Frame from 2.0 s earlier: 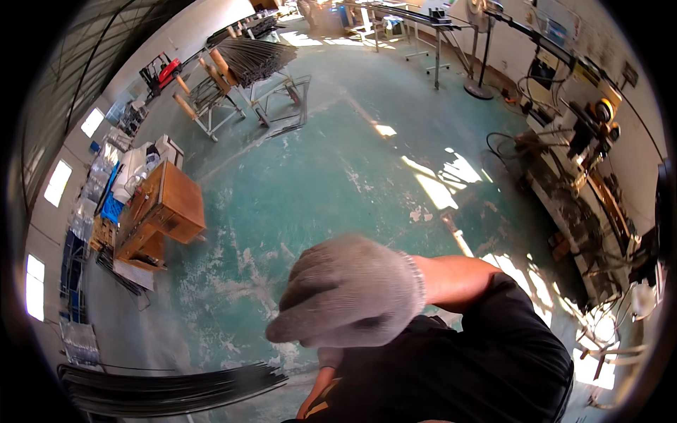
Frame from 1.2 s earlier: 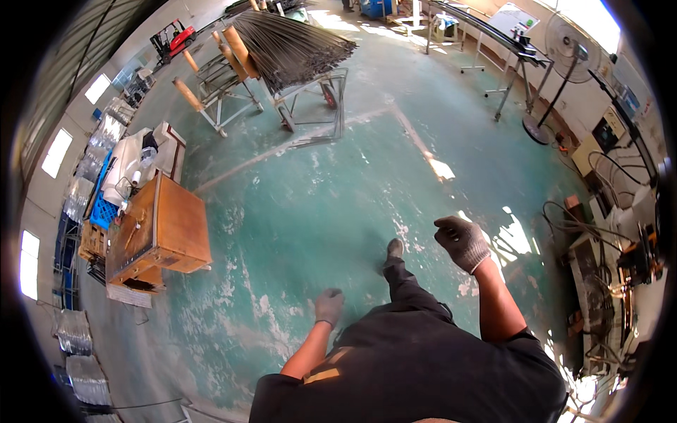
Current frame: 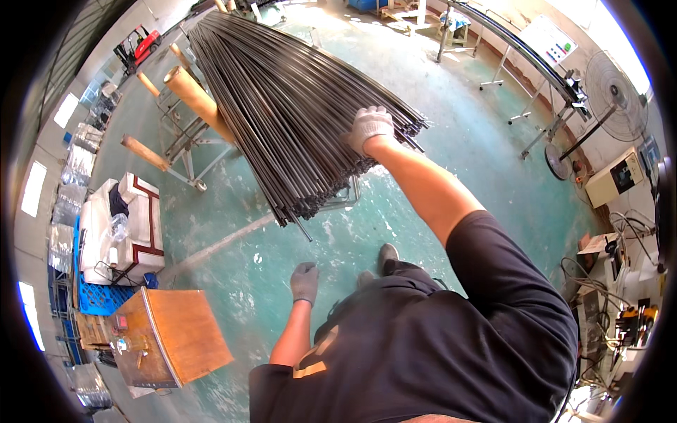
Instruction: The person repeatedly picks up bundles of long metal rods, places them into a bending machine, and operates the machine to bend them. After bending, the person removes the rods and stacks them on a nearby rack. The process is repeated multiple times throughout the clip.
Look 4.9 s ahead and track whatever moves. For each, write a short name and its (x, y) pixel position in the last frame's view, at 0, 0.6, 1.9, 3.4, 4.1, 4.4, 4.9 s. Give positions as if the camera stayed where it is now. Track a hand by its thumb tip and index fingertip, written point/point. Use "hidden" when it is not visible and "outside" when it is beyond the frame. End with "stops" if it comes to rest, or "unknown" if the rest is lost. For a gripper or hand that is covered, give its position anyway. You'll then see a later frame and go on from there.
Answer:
bundle of long dark metal rods: hidden hidden (314, 95) (524, 321) (587, 327) (610, 336) (624, 344)
left hand: (315, 269)/(314, 265) (327, 252)/(327, 249) (335, 259)/(337, 258) (480, 244)/(485, 253) (583, 272)/(582, 281) (614, 283)/(612, 292) (636, 311)/(633, 316)
right hand: (345, 135)/(368, 117) (351, 124)/(356, 123) (327, 110)/(337, 115) (556, 391)/(555, 395) (593, 376)/(594, 376) (609, 359)/(610, 362) (614, 376)/(617, 372)

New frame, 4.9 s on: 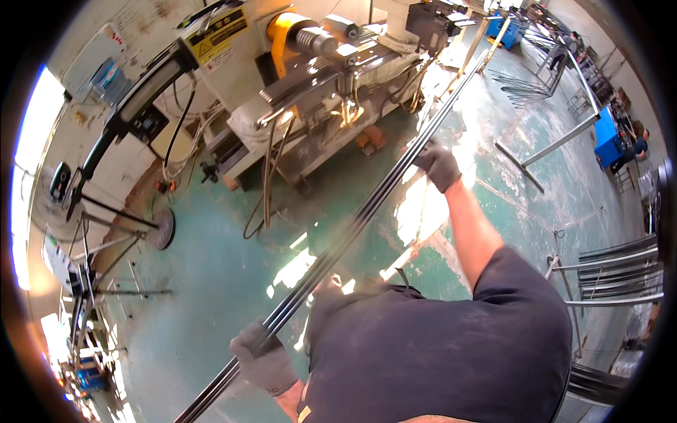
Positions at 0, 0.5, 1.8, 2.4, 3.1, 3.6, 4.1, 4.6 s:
bundle of long dark metal rods: (328, 259) (322, 169) (356, 82) (355, 86) (355, 95) (314, 140) (314, 123) (314, 123)
left hand: (231, 346)/(247, 341) (215, 206)/(224, 200) (221, 117)/(231, 116) (230, 118)/(238, 122) (240, 117)/(255, 117) (238, 158)/(251, 154) (225, 222)/(231, 214) (159, 306)/(165, 299)
right hand: (423, 152)/(414, 138) (377, 90)/(376, 91) (397, 36)/(399, 38) (414, 52)/(417, 54) (382, 37)/(381, 39) (412, 31)/(409, 33) (377, 127)/(379, 131) (308, 174)/(315, 182)

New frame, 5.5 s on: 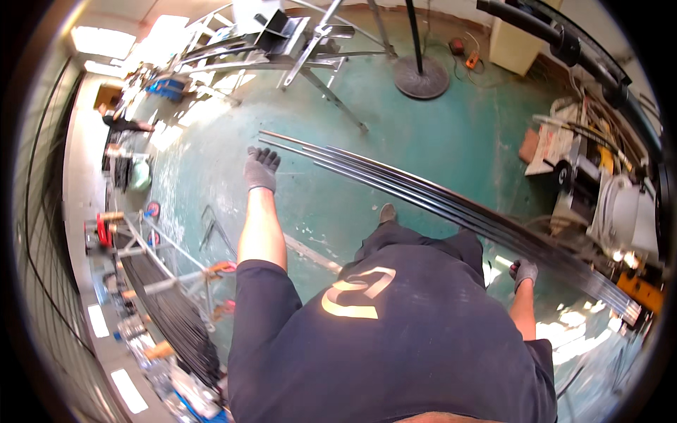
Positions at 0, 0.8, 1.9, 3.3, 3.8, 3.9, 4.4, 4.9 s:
bundle of long dark metal rods: (582, 277) (565, 266) (591, 290) (609, 301) (618, 318) (628, 273) stops
left hand: (248, 148)/(261, 149) (312, 124)/(341, 128) (366, 140)/(385, 153) (374, 134)/(388, 145) (379, 152)/(383, 161) (374, 163)/(374, 171) (464, 258)/(462, 261) (557, 293)/(553, 294)
right hand: (523, 253)/(519, 261) (474, 269)/(472, 271) (542, 256)/(534, 234) (546, 242)/(543, 237) (544, 260)/(528, 244) (532, 270)/(514, 255) (524, 319)/(514, 317) (533, 376)/(529, 375)

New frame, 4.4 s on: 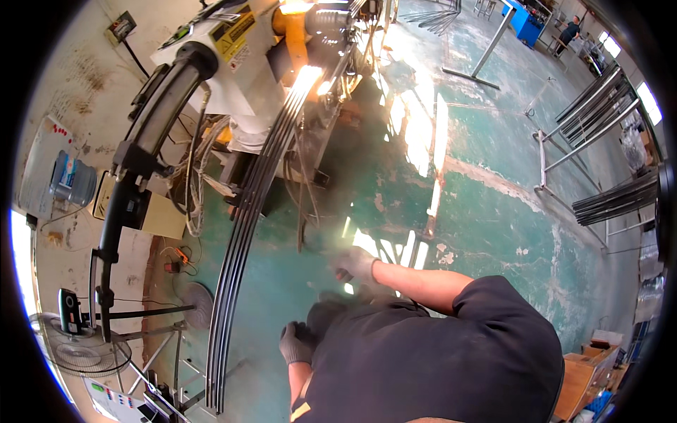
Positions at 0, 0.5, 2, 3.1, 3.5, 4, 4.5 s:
bundle of long dark metal rods: (305, 82) (305, 82) (305, 82) (305, 82) (305, 82) (340, 21) (340, 25)
left hand: (292, 326)/(296, 326) (326, 195)/(328, 197) (343, 139)/(345, 141) (350, 136)/(350, 135) (347, 147)/(346, 146) (328, 129)/(329, 129) (272, 86)/(259, 91)
right hand: (329, 257)/(334, 266) (431, 168)/(432, 173) (416, 89)/(421, 93) (404, 78)/(410, 82) (372, 41)/(372, 46) outside outside

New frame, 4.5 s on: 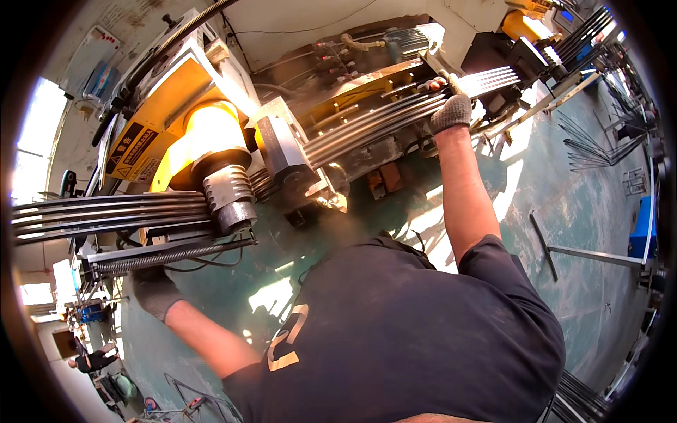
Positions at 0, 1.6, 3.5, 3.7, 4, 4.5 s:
bundle of long dark metal rods: (407, 111) (410, 105) (425, 102) (428, 110) (474, 169) (552, 273)
right hand: (446, 72)/(447, 79) (447, 74)/(443, 76) (469, 77)/(463, 75) (476, 84)/(472, 83) (514, 139)/(508, 135) (599, 273)/(594, 269)

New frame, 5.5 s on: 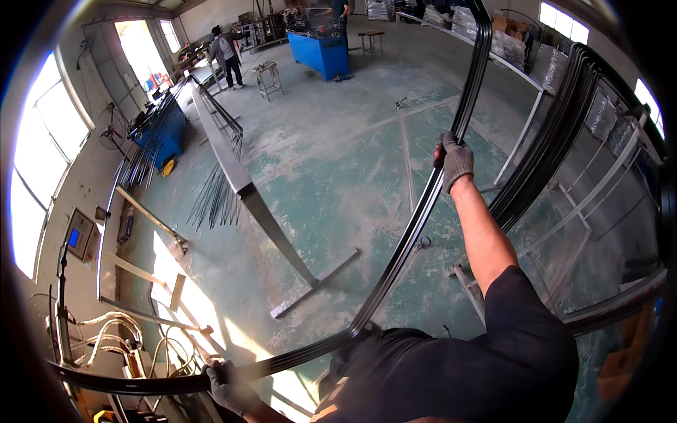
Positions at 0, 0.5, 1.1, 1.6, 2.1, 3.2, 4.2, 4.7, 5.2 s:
bundle of long dark metal rods: (421, 217) (435, 54) (412, 48) (386, 40) (343, 29) (219, 66) (204, 85) (209, 85) hidden
left hand: (208, 366)/(211, 360) (293, 165)/(292, 166) (326, 110)/(324, 113) (326, 99)/(327, 99) (316, 119)/(316, 117) (225, 123)/(224, 125) (232, 113)/(232, 117) (280, 122)/(281, 126) (315, 135)/(316, 139)
right hand: (447, 129)/(443, 137) (477, 80)/(473, 86) (470, 54)/(469, 59) (439, 32)/(439, 37) (367, 15)/(368, 19) (218, 76)/(220, 78) (219, 107)/(222, 106) (244, 138)/(241, 140) (261, 162)/(260, 162)

